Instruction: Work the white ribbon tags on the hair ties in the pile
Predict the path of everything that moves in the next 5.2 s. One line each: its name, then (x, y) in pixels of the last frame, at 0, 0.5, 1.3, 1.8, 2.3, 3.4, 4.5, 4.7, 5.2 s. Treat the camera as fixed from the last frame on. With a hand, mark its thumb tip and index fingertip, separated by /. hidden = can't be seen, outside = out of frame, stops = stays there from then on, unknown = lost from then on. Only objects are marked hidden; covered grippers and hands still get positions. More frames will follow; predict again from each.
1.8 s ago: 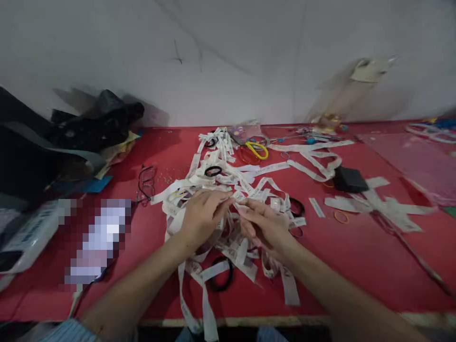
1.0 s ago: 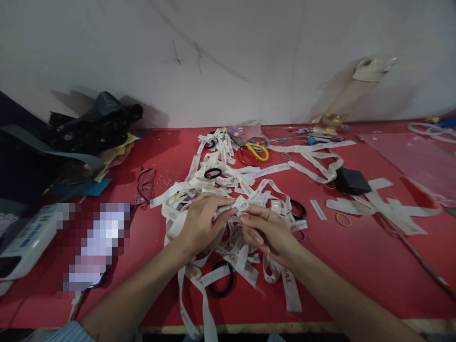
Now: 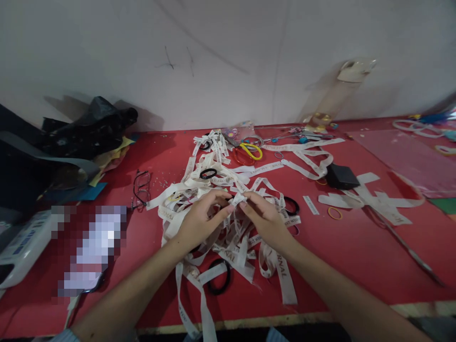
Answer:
thin black cord bundle: (141, 189) (141, 189) (141, 189) (141, 189) hidden (140, 180) stops
left hand: (232, 207)/(231, 198) (231, 204)/(230, 204) (235, 207)/(228, 201) (159, 173)/(156, 172) unknown
right hand: (241, 201)/(236, 202) (238, 202)/(236, 215) (234, 201)/(235, 201) (230, 206)/(237, 208) (230, 206)/(236, 208) (233, 204)/(240, 205) (236, 199)/(236, 203) (239, 199)/(238, 205) (243, 193)/(242, 197)

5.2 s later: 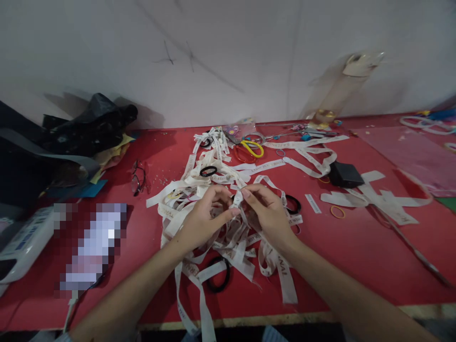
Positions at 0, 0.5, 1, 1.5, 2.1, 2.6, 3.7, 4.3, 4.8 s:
left hand: (237, 208)/(230, 199) (237, 208)/(231, 210) (229, 198)/(226, 205) (233, 204)/(228, 203) (233, 206)/(234, 207) (229, 202)/(230, 200) (230, 204)/(231, 202) (232, 205)/(230, 206) (230, 209)/(228, 210)
right hand: (243, 191)/(242, 195) (247, 188)/(246, 190) (233, 204)/(237, 203) (238, 201)/(236, 203) (235, 206)/(239, 206) (238, 203)/(237, 203) (234, 207)/(235, 206) (236, 205)/(239, 209) (238, 203)/(242, 207)

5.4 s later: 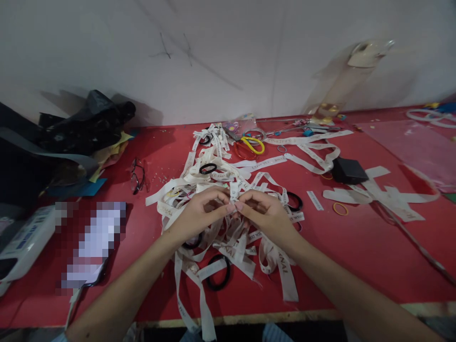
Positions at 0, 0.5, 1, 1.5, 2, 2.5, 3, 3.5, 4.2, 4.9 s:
left hand: (234, 207)/(230, 211) (233, 205)/(228, 207) (235, 201)/(229, 206) stops
right hand: (234, 205)/(238, 209) (235, 206)/(240, 213) (232, 208)/(235, 215) (231, 209)/(234, 217) (231, 207)/(232, 214) (233, 210)/(233, 215) (232, 210)/(235, 217) (232, 210)/(235, 217) (233, 212)/(236, 218) (236, 217)/(238, 220)

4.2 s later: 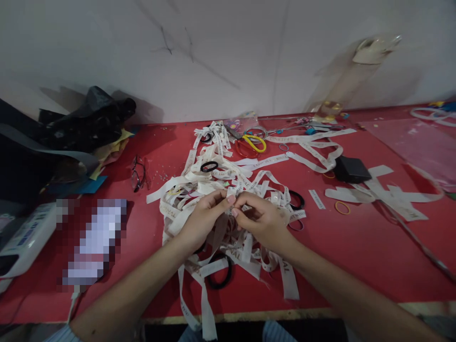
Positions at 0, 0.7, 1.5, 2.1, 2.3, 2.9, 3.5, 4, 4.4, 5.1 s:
left hand: (235, 197)/(232, 205) (236, 197)/(234, 205) (240, 203)/(238, 213) (235, 203)/(238, 203) (232, 198)/(230, 194) (233, 206)/(234, 191) (230, 197)/(229, 196) (237, 205)/(232, 201) (238, 206)/(236, 199) (234, 198)/(229, 200)
right hand: (234, 210)/(237, 217) (238, 215)/(239, 219) (240, 197)/(241, 198) (242, 194)/(242, 198) (243, 192)/(244, 196) (233, 202)/(233, 201) (236, 201)/(236, 196) (242, 191)/(242, 198) (241, 194)/(241, 199) (249, 188)/(248, 194)

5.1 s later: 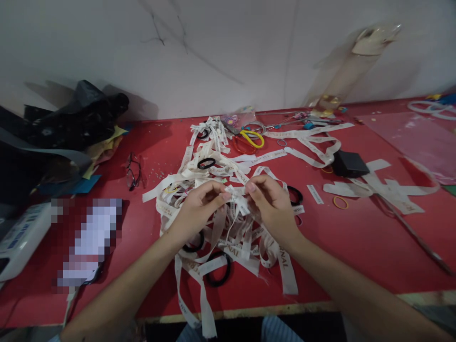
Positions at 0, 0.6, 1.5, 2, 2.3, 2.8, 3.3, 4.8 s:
left hand: (232, 194)/(227, 197) (224, 187)/(220, 187) (231, 199)/(230, 193) (229, 198)/(229, 192) (228, 198)/(229, 192) (229, 201)/(231, 193) (227, 205)/(228, 198) (229, 199)/(227, 190)
right hand: (246, 185)/(246, 191) (238, 197)/(245, 201) (240, 197)/(244, 195) (237, 199)/(241, 198) (235, 197)/(239, 199) (234, 202)/(240, 205) (237, 204)/(244, 210) (235, 207)/(238, 201)

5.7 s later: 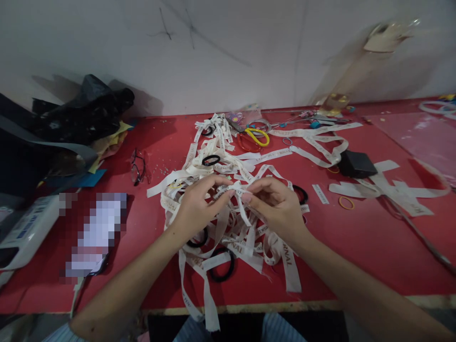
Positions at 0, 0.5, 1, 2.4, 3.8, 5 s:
left hand: (232, 191)/(232, 186) (239, 197)/(241, 191) (230, 193)/(239, 188) (235, 194)/(234, 191) stops
right hand: (245, 195)/(248, 192) (241, 195)/(241, 185) (241, 191)/(243, 193) (242, 194)/(235, 193) (242, 199)/(239, 203) (242, 192)/(245, 187)

